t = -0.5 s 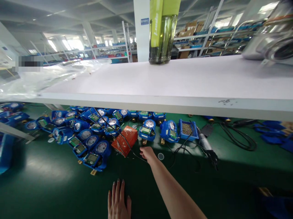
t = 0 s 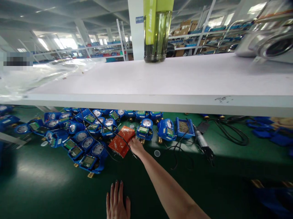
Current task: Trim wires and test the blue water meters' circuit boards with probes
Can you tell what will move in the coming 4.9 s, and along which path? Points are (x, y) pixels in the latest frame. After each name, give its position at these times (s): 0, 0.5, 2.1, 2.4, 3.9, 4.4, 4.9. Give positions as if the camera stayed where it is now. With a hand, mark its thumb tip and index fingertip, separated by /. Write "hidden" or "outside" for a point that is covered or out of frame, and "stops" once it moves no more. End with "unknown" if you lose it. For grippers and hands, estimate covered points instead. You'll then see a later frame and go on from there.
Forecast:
small round white-rimmed cap: (157, 153) (157, 153) (157, 153) (156, 149) (190, 153) stops
right hand: (128, 139)/(129, 139) (149, 118)/(151, 117) (184, 128)/(186, 131) (153, 149)/(154, 145) unknown

